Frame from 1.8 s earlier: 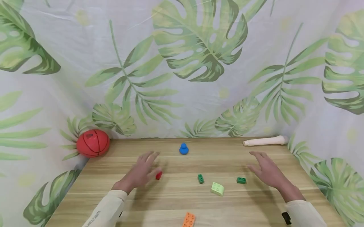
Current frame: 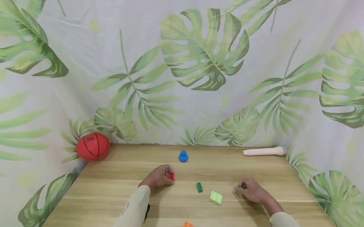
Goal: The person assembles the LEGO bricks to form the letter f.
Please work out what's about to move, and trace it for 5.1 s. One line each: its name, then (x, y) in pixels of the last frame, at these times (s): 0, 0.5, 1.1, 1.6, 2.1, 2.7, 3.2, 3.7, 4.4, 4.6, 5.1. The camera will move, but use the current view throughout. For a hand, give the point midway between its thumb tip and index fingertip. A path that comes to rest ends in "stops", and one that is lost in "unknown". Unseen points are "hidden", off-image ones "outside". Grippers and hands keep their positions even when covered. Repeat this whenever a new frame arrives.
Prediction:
small dark green LEGO brick: (242, 187) (242, 191) (243, 190) (243, 192) (231, 182) (181, 168) (172, 173) stops
right hand: (230, 187) (230, 191) (232, 189) (232, 191) (220, 182) (173, 168) (163, 173) (165, 175) stops

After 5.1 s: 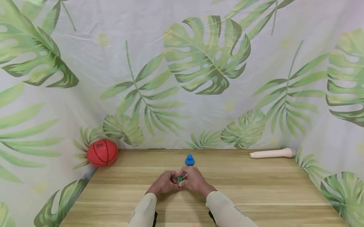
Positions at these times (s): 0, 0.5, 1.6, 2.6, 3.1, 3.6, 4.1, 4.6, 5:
flat orange LEGO plate: hidden outside outside (196, 226) (193, 194) (186, 179) (183, 178) stops
right hand: (173, 180) (173, 180) outside outside (184, 196) (177, 179) stops

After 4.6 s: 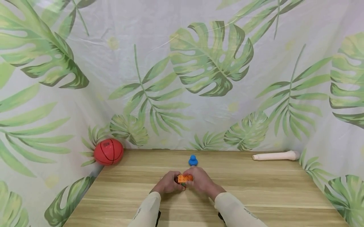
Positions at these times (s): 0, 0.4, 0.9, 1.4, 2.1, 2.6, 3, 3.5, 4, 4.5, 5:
small dark green LEGO brick: (210, 191) (210, 191) (210, 191) (210, 191) (210, 191) (210, 191) (210, 191) (210, 191) (210, 190) (210, 189) (206, 185)
right hand: (177, 178) (178, 179) (178, 178) (178, 179) (178, 179) (180, 180) (197, 180) (202, 188) (202, 189) (202, 189) (198, 184)

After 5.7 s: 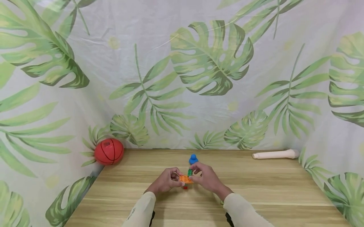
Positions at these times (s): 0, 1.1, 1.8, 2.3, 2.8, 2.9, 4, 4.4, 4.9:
right hand: (182, 173) (177, 176) (178, 177) (178, 177) (178, 177) (179, 177) (216, 201) (217, 202) (214, 198)

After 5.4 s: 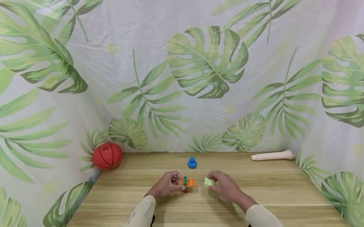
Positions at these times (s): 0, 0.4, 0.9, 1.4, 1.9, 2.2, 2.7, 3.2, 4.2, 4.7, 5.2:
light green curved LEGO brick: (209, 182) (194, 174) (188, 178) (188, 178) (188, 177) (188, 178) (189, 178) (189, 178) (189, 176) (191, 174) (192, 178)
right hand: (201, 182) (185, 174) (179, 176) (179, 177) (180, 177) (180, 178) (180, 179) (180, 178) (187, 179) (188, 181) (189, 183)

